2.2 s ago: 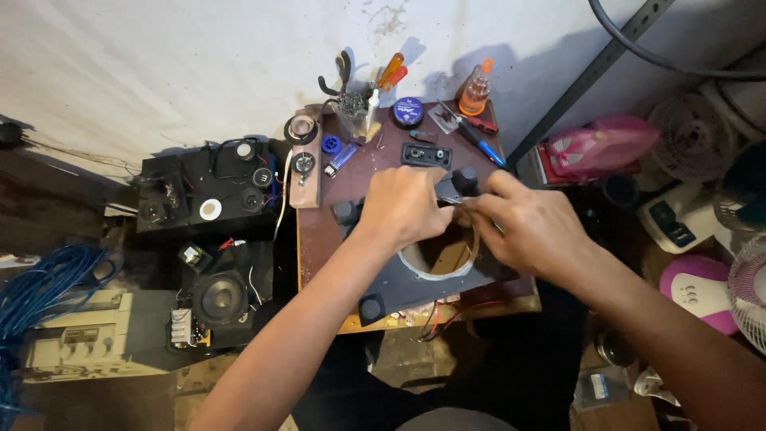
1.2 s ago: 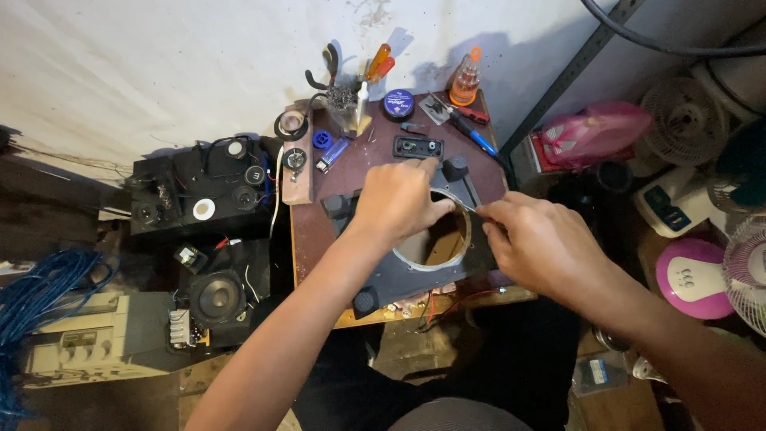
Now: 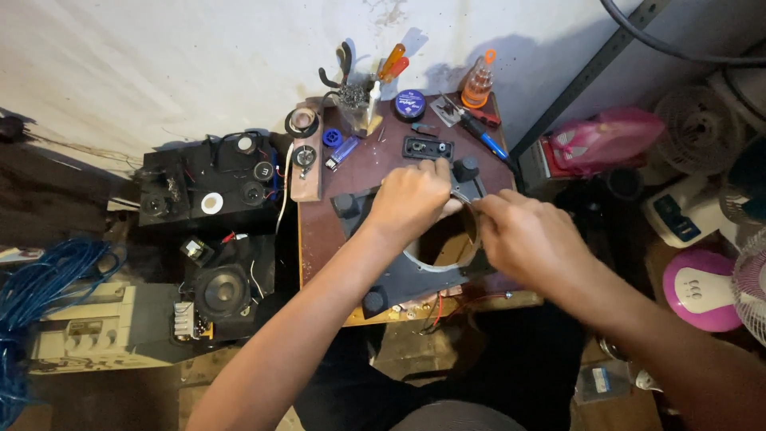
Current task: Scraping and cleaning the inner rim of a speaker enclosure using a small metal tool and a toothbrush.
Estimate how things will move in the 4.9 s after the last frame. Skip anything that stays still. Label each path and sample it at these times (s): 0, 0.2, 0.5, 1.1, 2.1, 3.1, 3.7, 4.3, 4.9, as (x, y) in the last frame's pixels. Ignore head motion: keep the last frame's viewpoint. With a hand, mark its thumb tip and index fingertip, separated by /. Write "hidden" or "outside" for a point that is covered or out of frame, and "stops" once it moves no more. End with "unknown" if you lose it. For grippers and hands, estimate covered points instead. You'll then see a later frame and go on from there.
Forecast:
small metal tool with red handle: (468, 201) (468, 204) (475, 205) (479, 207) (474, 201) (458, 190) (478, 201) (455, 196) (514, 156)
left hand: (450, 210)/(437, 180) (449, 198)/(439, 182) (449, 208)/(438, 179) (454, 204)/(436, 180) (459, 206)/(439, 179) (441, 202)/(444, 176) (421, 208)/(414, 173) (422, 207)/(413, 186) (431, 196)/(421, 174)
right hand: (482, 220)/(483, 220) (481, 222)/(484, 220) (487, 218)/(483, 217) (498, 218)/(491, 219) (485, 212)/(483, 209) (467, 211)/(468, 210) (496, 217)/(486, 204) (467, 206)/(468, 201) (526, 163)/(514, 156)

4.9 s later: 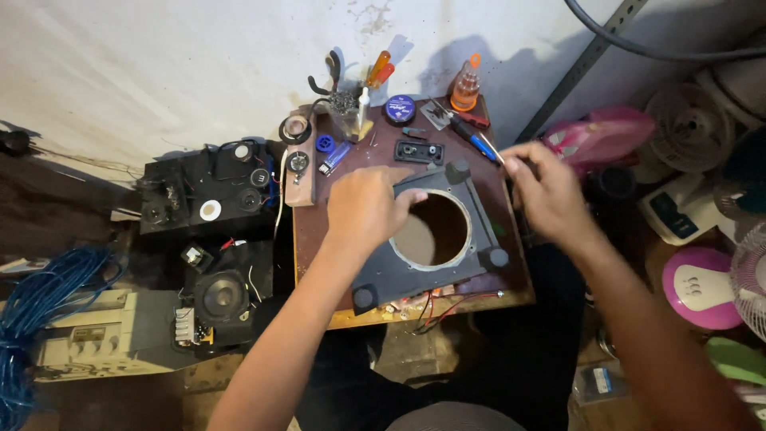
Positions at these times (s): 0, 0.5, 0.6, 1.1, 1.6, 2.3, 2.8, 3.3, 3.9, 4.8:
small metal tool with red handle: (498, 157) (494, 214) (494, 212) (508, 215) (519, 220) (517, 181) (539, 210) (537, 205) (506, 186) (488, 239)
green toothbrush: hidden hidden hidden (495, 207) (493, 177) (485, 193) (516, 223) (509, 218) (471, 190) (452, 242)
left hand: (417, 197)/(408, 176) (403, 200)/(413, 174) (381, 187)/(401, 166) (353, 206)/(356, 183) (455, 231)/(460, 198) (364, 205)/(343, 166) (363, 207)/(346, 169) stops
right hand: (510, 164)/(498, 157) (499, 231)/(495, 215) (500, 232)/(500, 216) (507, 224)/(509, 219) (492, 228)/(488, 214) (520, 193)/(546, 189) (562, 216)/(552, 231) (545, 219)/(573, 226) (504, 192)/(536, 187) (485, 251)/(520, 251)

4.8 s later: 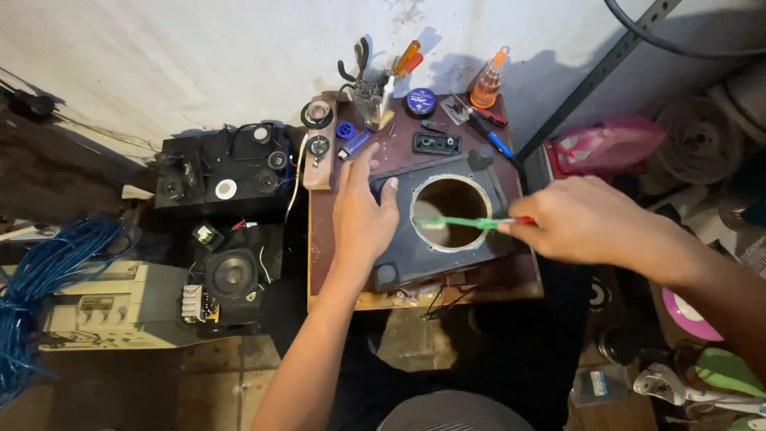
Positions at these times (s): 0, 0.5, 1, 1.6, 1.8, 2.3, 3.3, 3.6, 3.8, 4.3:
small metal tool with red handle: (509, 221) (495, 265) (504, 271) (531, 273) (543, 276) (575, 297) (559, 193) (554, 161) (550, 187) (517, 185)
green toothbrush: (473, 223) (460, 253) (471, 257) (498, 241) (518, 251) (548, 266) (546, 174) (541, 164) (529, 192) (478, 194)
right hand: (506, 232)/(539, 234) (492, 281)/(520, 296) (497, 279)/(527, 293) (544, 286)/(554, 282) (551, 279)/(580, 291) (593, 293)/(633, 319) (603, 157)/(618, 175) (571, 170)/(604, 154) (563, 191)/(586, 179) (523, 186)/(535, 187)

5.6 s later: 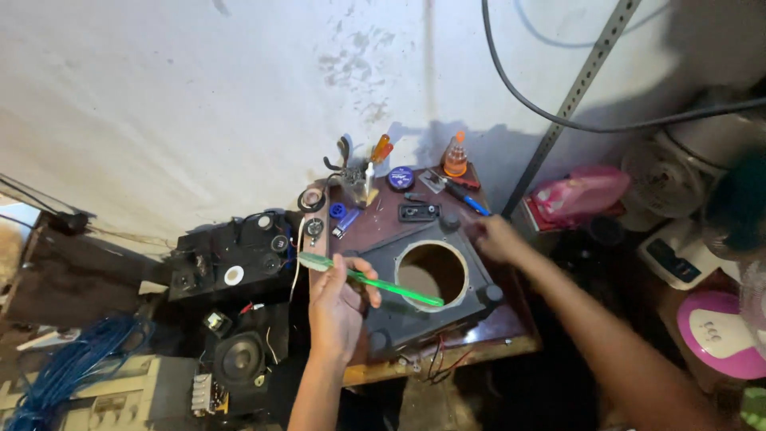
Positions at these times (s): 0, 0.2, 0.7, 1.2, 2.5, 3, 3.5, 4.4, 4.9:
green toothbrush: (373, 281) (377, 275) (390, 255) (475, 238) (508, 216) (495, 250) (501, 244) (512, 246) (552, 249)
left hand: (336, 258)/(364, 268) (337, 252)/(372, 258) (351, 241)/(389, 234) (454, 278)/(456, 234) (401, 259)/(388, 235) (395, 257)/(389, 233) (390, 257)/(390, 234) (387, 259)/(390, 233) (362, 258)/(332, 245)
right hand: (475, 241)/(468, 232) (469, 231)/(458, 226) (500, 215)/(501, 210) (514, 225)/(488, 222) (512, 191)/(506, 208) (499, 224)/(493, 240) (503, 223)/(498, 240) (520, 231)/(511, 243) (576, 209)/(564, 230)

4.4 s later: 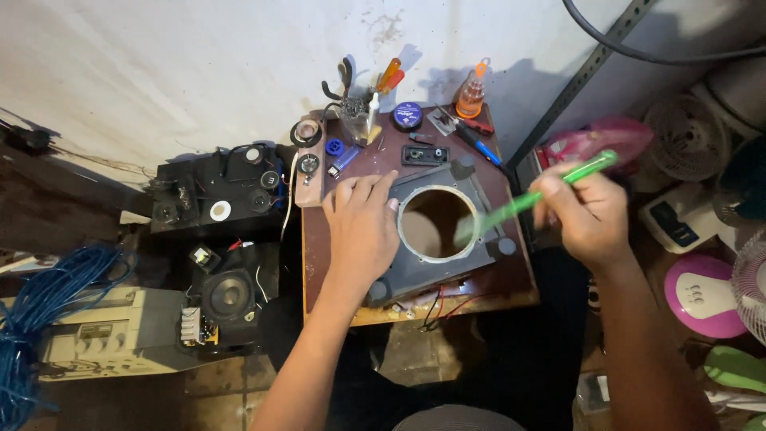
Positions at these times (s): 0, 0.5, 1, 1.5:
green toothbrush: (535, 195) (574, 201) hidden hidden
left hand: (390, 202)/(395, 174) (364, 199)/(329, 183) (346, 218)/(357, 212) (349, 217)/(351, 203)
right hand: (547, 179)/(534, 192) (609, 158)/(592, 181) (484, 232)/(483, 240) (487, 253)/(490, 227)

